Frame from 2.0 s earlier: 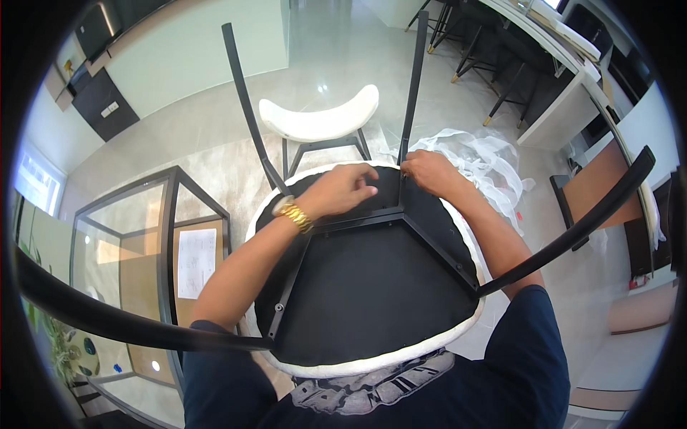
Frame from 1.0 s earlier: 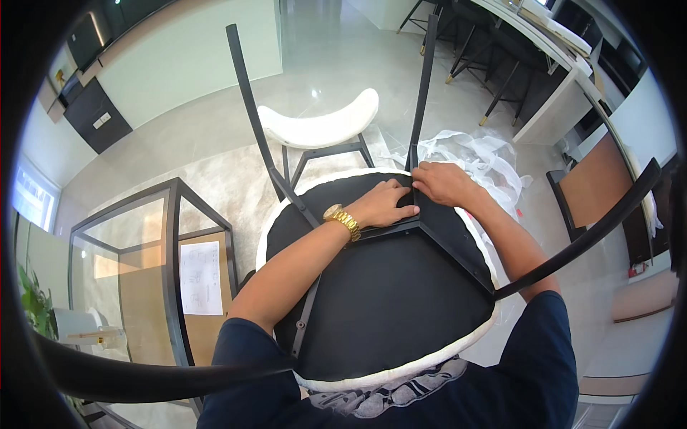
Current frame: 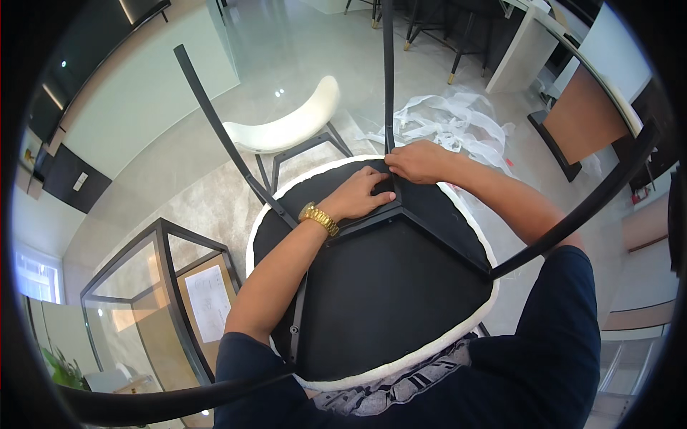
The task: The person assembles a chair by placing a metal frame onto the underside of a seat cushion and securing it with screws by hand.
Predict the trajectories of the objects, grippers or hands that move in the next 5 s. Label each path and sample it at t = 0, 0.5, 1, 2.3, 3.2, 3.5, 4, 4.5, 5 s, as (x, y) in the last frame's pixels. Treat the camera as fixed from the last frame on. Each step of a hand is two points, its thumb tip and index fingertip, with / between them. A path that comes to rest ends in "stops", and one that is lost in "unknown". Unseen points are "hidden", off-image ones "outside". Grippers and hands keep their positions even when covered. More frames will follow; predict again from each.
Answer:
small silver Allen key: hidden hidden hidden hidden (392, 156) (403, 167) (406, 169) (409, 171) (412, 174)
right hand: (389, 170)/(400, 168) (390, 169)/(400, 166) (390, 173)/(400, 167) (391, 171)/(404, 169) (393, 160)/(396, 158) (403, 161)/(399, 159) (401, 166)/(399, 164) stops

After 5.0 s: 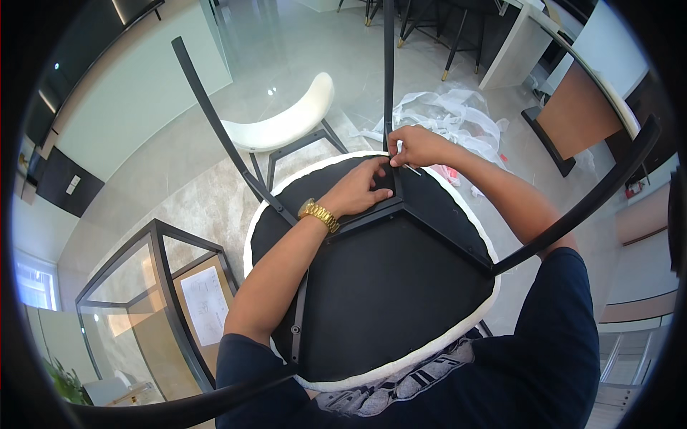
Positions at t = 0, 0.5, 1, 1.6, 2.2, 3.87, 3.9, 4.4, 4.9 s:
small silver Allen key: (411, 168) (408, 176) (412, 174) (416, 172) (359, 158) (410, 166) (410, 166) (408, 168) (402, 161)
left hand: (391, 193)/(387, 164) (390, 193)/(382, 168) (382, 182)/(371, 168) (375, 184)/(369, 171) (361, 178)/(355, 168) (369, 184)/(366, 174) (370, 184)/(366, 174) (371, 182)/(367, 172) (372, 180)/(368, 165)
right hand: (397, 163)/(399, 158) (409, 173)/(402, 167) (378, 158)/(387, 156) (418, 181)/(429, 176) (367, 161)/(366, 154) (401, 170)/(426, 170) (401, 170)/(426, 171) (405, 169)/(428, 178) (408, 165)/(411, 164)

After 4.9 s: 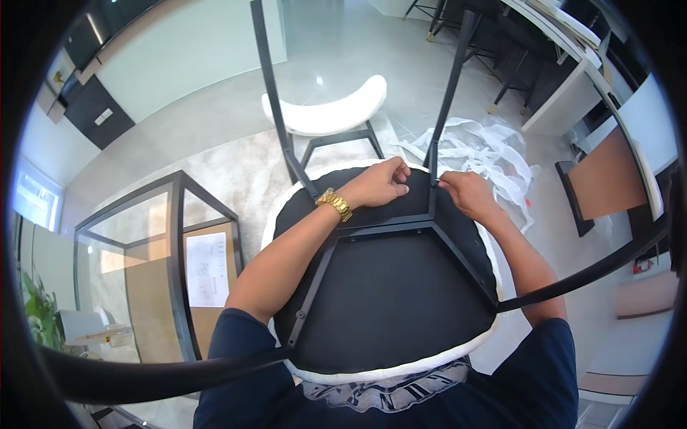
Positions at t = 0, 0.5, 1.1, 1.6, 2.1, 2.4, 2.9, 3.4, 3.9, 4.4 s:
small silver Allen key: (438, 180) (422, 191) (364, 183) (311, 177) (305, 182) (308, 175) (313, 181) (318, 186) hidden hidden
left hand: (406, 190)/(405, 175) (359, 169)/(355, 158) (306, 160)/(307, 158) (308, 187)/(310, 173) (308, 190)/(308, 182) (309, 189)/(311, 182) (311, 191)/(314, 181) (314, 189)/(320, 183) (315, 184)/(320, 186) (326, 181)/(327, 181)
right hand: (443, 185)/(445, 185) (433, 193)/(427, 186) (493, 315)/(499, 318) (320, 181)/(320, 179) (314, 184)/(318, 182) (310, 180)/(319, 174) (311, 193)/(316, 182) (323, 200)/(332, 193) (323, 198)/(330, 193) (328, 188)/(341, 192)

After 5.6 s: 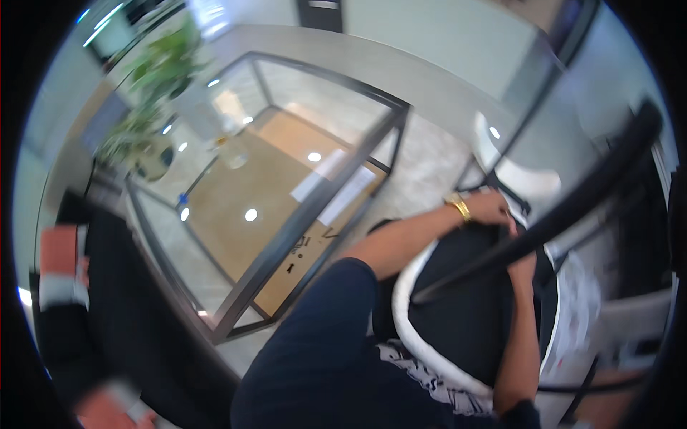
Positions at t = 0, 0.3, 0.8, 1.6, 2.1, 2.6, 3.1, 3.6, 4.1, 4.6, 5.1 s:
small silver Allen key: hidden (506, 213) hidden hidden hidden hidden (503, 206) (503, 208) (505, 215) (503, 214) (497, 198)
left hand: (508, 222)/(502, 216) (514, 219)/(503, 210) (481, 161)/(480, 161) (476, 160)/(486, 174) (488, 169)/(496, 187) (498, 179)/(503, 195) (497, 171)/(506, 201) (495, 170)/(507, 194) (501, 194)/(506, 206) (493, 220)/(494, 217) (493, 220)/(497, 218)
right hand: (508, 238)/(510, 235) (516, 222)/(512, 233) (490, 195)/(496, 197) (477, 196)/(483, 210) (499, 186)/(493, 203) (505, 196)/(502, 205) (493, 221)/(495, 215) (506, 198)/(505, 206) (506, 224)/(511, 224) (511, 213)/(511, 214) (501, 202)/(504, 192)

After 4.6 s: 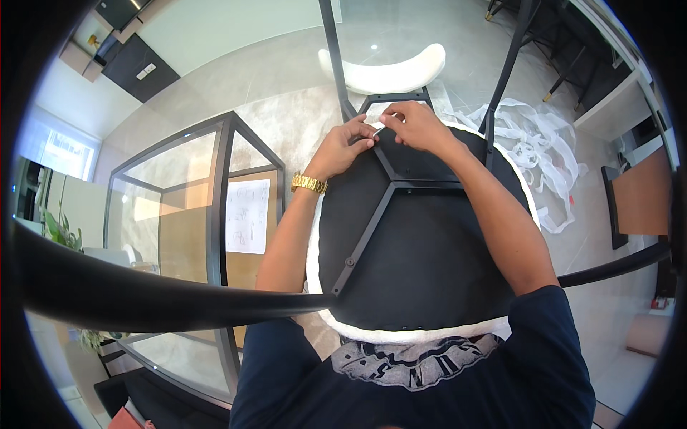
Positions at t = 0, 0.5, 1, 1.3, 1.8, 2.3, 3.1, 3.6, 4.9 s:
small silver Allen key: (378, 131) (361, 121) (357, 134) (370, 148) (373, 142) (376, 137) (363, 120) (338, 128) (348, 135)
left hand: (372, 144)/(373, 140) (370, 145)/(376, 139) (356, 137)/(357, 129) (369, 156)/(375, 141) (385, 136)/(389, 131) (365, 134)/(371, 125) (355, 126)/(358, 126) (349, 129)/(352, 124) (370, 144)/(366, 133)
right hand: (385, 123)/(388, 123) (366, 122)/(365, 109) (374, 141)/(369, 125) (378, 146)/(374, 137) (407, 119)/(399, 111) (382, 145)/(380, 137) (374, 122)/(380, 125) (368, 140)/(377, 133) (375, 140)/(377, 137)

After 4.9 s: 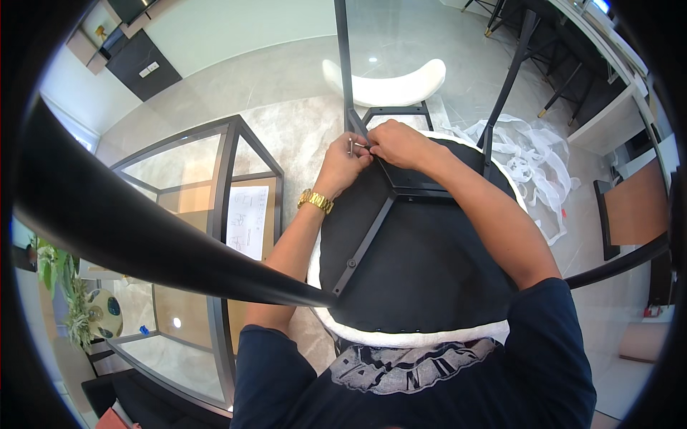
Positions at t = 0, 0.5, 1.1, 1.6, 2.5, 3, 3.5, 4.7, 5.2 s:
small silver Allen key: (351, 146) (356, 148) (354, 147) (356, 148) (355, 148) (357, 147) (363, 147) (361, 136) (360, 134)
small black screw: (367, 148) hidden hidden hidden hidden (372, 146) (375, 148) (380, 132) (377, 136)
left hand: (371, 155)/(368, 145) (375, 158)/(372, 150) (374, 157)/(369, 145) (374, 160)/(373, 147) (372, 159)/(372, 146) (373, 159)/(374, 144) (374, 153)/(374, 148) (376, 136)/(372, 133) (374, 135)/(368, 131)
right hand: (377, 151)/(379, 148) (373, 152)/(372, 150) (380, 151)/(376, 147) (374, 156)/(373, 149) (379, 152)/(376, 146) (374, 146)/(375, 142) (378, 142)/(379, 137) (384, 136)/(380, 127) (382, 141)/(380, 137)

